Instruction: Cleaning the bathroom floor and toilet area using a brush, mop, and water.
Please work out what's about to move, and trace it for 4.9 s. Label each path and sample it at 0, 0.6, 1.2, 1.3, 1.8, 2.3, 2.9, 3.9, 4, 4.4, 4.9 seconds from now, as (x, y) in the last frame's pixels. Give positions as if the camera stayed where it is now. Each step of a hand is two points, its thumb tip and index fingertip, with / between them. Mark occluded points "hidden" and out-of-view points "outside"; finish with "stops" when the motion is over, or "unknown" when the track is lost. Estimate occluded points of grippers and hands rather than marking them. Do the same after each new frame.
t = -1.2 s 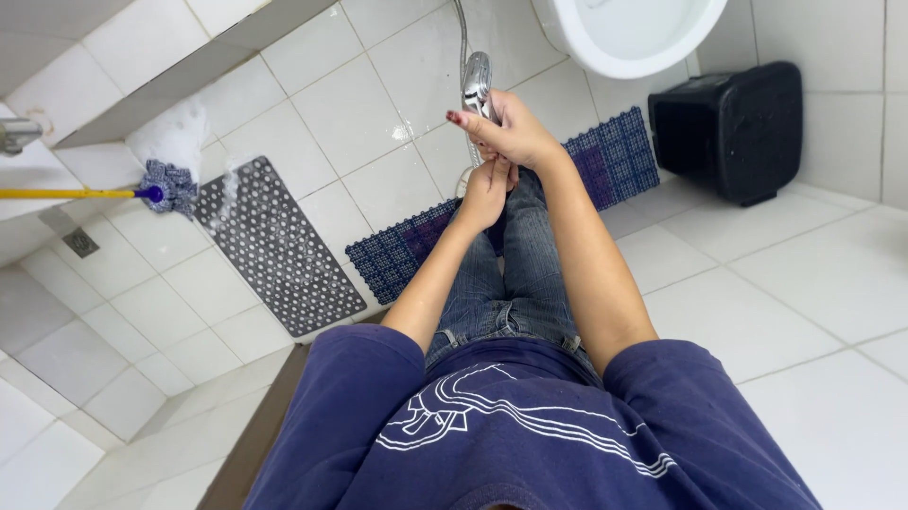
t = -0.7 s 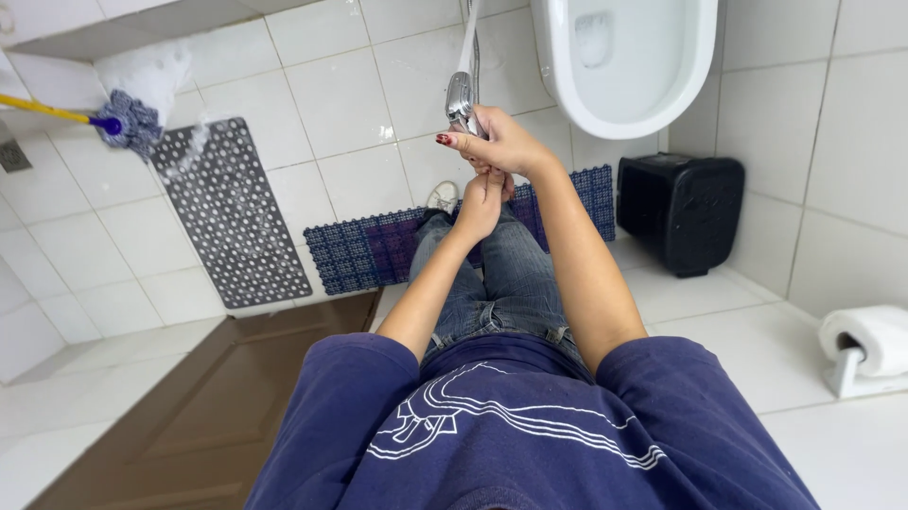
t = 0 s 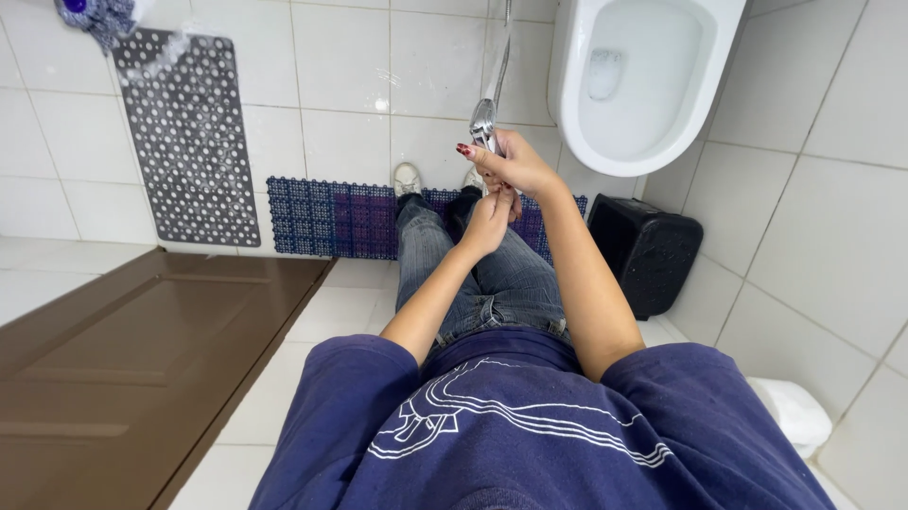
chrome bidet sprayer: (485, 130) (435, 169) (373, 209) (373, 213) (451, 183) (523, 183) (438, 220) (313, 319) (314, 319) (331, 297) (392, 216)
left hand: (508, 184)/(516, 212) (489, 196)/(510, 209) (445, 210)/(448, 202) (441, 218)/(439, 212) (469, 226)/(443, 185) (537, 196)/(549, 185) (448, 217)/(464, 213) (316, 314)/(331, 295) (315, 314)/(330, 296) (336, 292)/(346, 276) (395, 207)/(419, 190)
right hand: (464, 151)/(482, 159) (426, 204)/(444, 198) (386, 248)/(393, 224) (387, 253)/(394, 227) (449, 220)/(449, 202) (533, 209)/(537, 204) (453, 246)/(466, 239) (341, 333)/(348, 316) (343, 331)/(348, 315) (354, 312)/(357, 303) (408, 244)/(415, 233)

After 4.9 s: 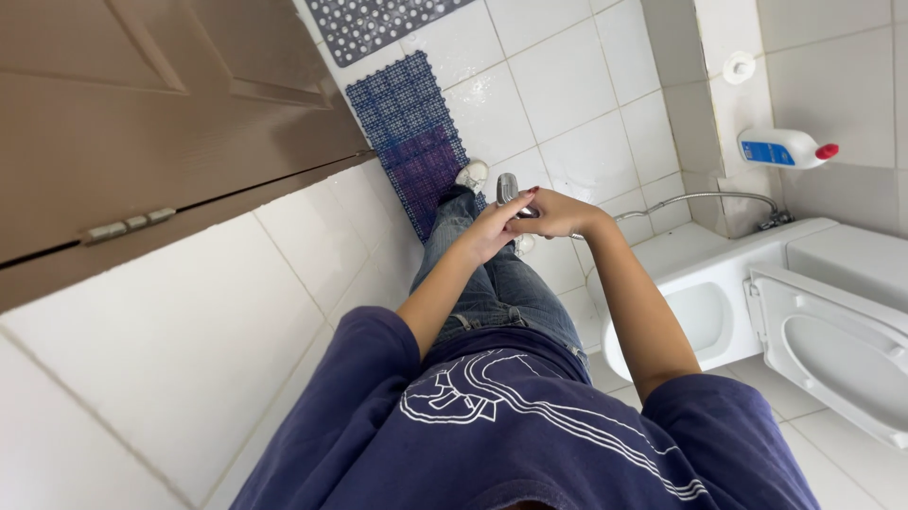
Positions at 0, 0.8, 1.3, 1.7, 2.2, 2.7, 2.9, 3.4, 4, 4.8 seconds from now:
chrome bidet sprayer: (509, 194) (499, 198) (491, 191) (494, 188) (505, 193) (507, 187) (510, 188) (539, 176) (568, 91) outside
left hand: (523, 194)/(534, 199) (514, 190)/(523, 194) (508, 185)/(511, 184) (511, 182)/(515, 184) (521, 186)/(525, 188) (523, 183)/(527, 190) (526, 184)/(530, 190) (512, 156)/(520, 161) (448, 22)/(460, 22) outside
right hand: (509, 231)/(510, 225) (516, 235)/(522, 230) (512, 229)/(524, 226) (511, 227)/(522, 225) (515, 232)/(526, 228) (515, 228)/(525, 225) (512, 231)/(522, 226) (525, 209)/(528, 194) (538, 124)/(547, 117) (607, 21)/(617, 13)

